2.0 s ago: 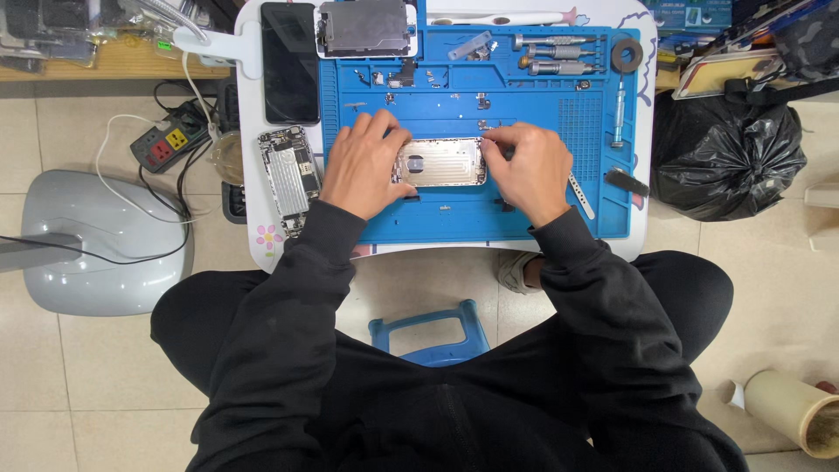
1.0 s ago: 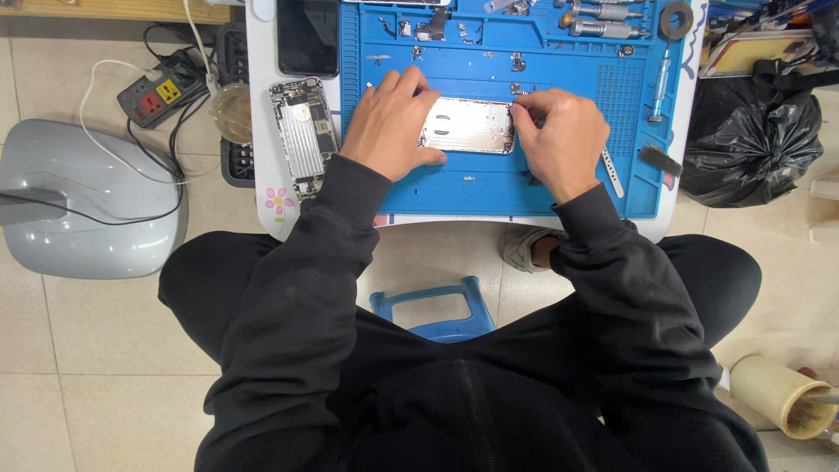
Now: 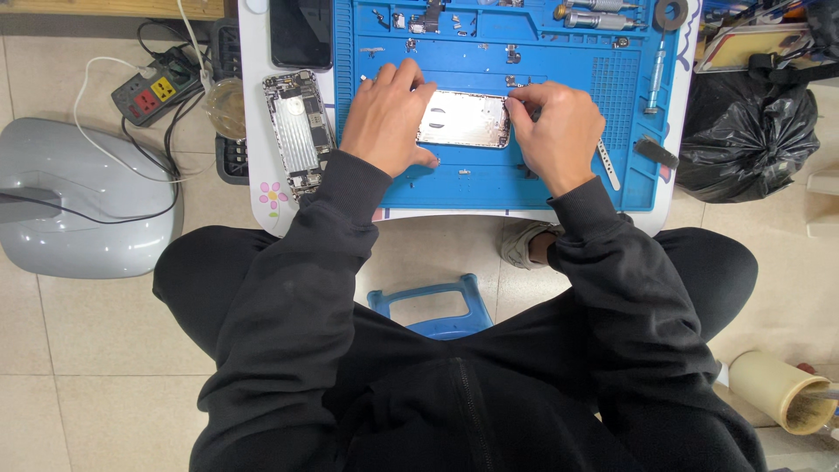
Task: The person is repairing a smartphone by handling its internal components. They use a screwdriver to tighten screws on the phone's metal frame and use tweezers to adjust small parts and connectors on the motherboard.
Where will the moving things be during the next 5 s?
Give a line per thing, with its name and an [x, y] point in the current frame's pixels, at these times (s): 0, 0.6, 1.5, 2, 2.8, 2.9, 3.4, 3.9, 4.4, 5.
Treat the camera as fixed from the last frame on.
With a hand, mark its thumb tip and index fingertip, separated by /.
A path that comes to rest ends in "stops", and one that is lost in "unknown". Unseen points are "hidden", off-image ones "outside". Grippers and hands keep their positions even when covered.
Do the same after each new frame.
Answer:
small phone camera module: [399, 21] [399, 21] hidden hidden hidden hidden hidden [551, 139] [538, 142] [520, 148]
left hand: [436, 168]/[426, 96] [433, 129]/[427, 75] [399, 31]/[387, 20] [408, 26]/[387, 18] [402, 25]/[389, 16] [402, 26]/[392, 22] [458, 44]/[447, 53] [531, 109]/[531, 94] [406, 18]/[398, 22] [378, 21]/[390, 28]
right hand: [514, 97]/[510, 95] [478, 189]/[473, 199] [431, 353]/[436, 344] [416, 332]/[431, 328] [426, 332]/[433, 330] [426, 334]/[434, 330] [493, 192]/[485, 190] [562, 133]/[553, 131] [548, 138]/[543, 139] [534, 142]/[527, 143]

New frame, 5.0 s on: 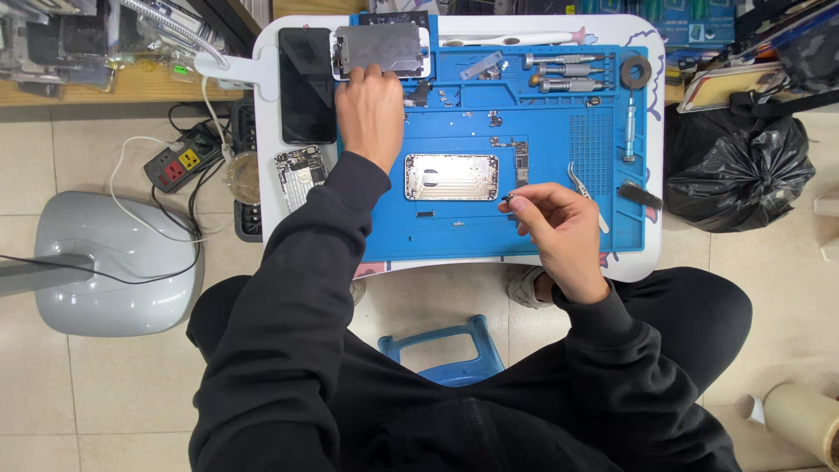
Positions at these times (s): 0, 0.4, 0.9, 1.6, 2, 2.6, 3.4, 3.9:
left hand: [373, 97]/[384, 102] [376, 91]/[389, 103] [468, 138]/[472, 139] [501, 180]/[513, 170] [502, 185]/[515, 176] [505, 192]/[513, 183] [508, 198]/[509, 183] [512, 202]/[510, 186]
right hand: [513, 199]/[508, 200] [510, 201]/[504, 202] [513, 197]/[507, 194] [510, 197]/[509, 181] [512, 196]/[513, 184] stops

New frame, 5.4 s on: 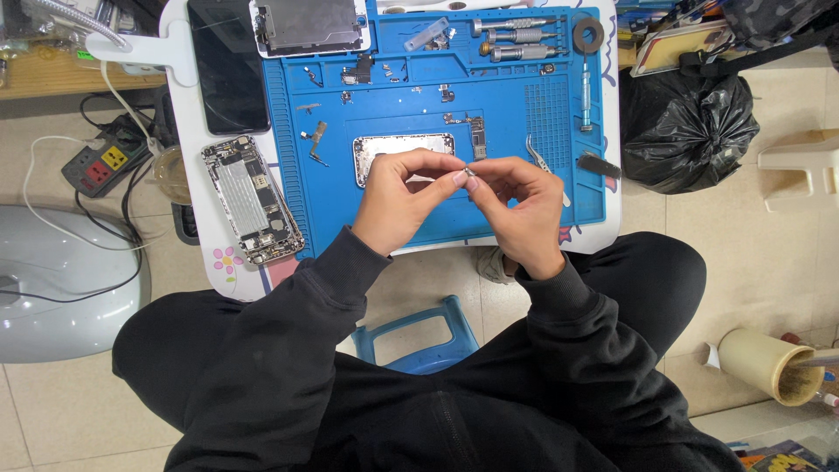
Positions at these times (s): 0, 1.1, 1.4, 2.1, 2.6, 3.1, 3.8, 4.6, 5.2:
left hand: [467, 176]/[466, 163] [462, 176]/[461, 165] [461, 177]/[462, 170] [459, 184]/[464, 183] [460, 184]/[465, 182] [462, 180]/[468, 177] [457, 182]/[463, 182] [460, 174]/[464, 170] [459, 170]/[458, 164]
right hand: [468, 177]/[469, 167] [465, 179]/[472, 169] [458, 183]/[468, 174] [455, 187]/[463, 180] [454, 186]/[464, 181] [455, 183]/[467, 181] [451, 187]/[459, 184] [455, 178]/[464, 171] [456, 175]/[461, 170]

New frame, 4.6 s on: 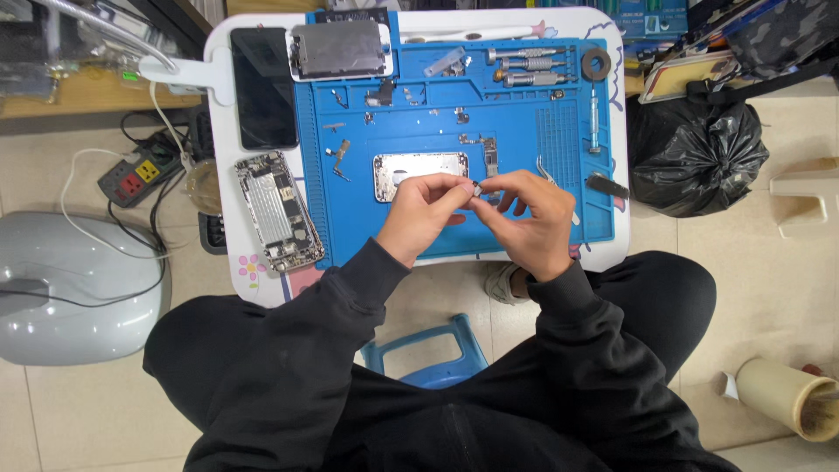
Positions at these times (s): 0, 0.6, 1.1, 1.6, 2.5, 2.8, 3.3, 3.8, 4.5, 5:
small phone camera module: [476, 189] [474, 183] [469, 182] [469, 189] [458, 183] [461, 181] [464, 183] stops
left hand: [474, 190]/[478, 187] [473, 186]/[472, 182] [466, 186]/[468, 181] [465, 192]/[466, 185] [449, 188]/[450, 186] [450, 185]/[454, 185] [452, 186]/[455, 184] [452, 183]/[456, 181] [457, 176]/[458, 168] [460, 181]/[442, 172]
right hand: [469, 193]/[478, 186] [471, 191]/[476, 186] [477, 186]/[472, 183] [475, 193]/[472, 192] [479, 180]/[474, 167] [467, 190]/[467, 172] [463, 192]/[469, 183] [462, 191]/[468, 182] [469, 182]/[474, 178] [471, 185]/[476, 183]

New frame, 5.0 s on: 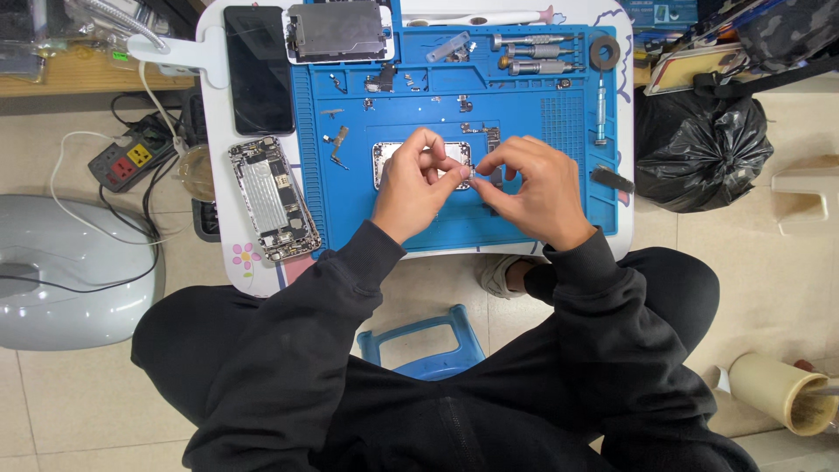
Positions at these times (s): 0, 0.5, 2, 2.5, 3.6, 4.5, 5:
left hand: [463, 171]/[445, 161] [462, 176]/[443, 164] [471, 184]/[455, 161] [461, 183]/[456, 161] [457, 183]/[462, 174] [455, 183]/[461, 179] [454, 188]/[454, 185]

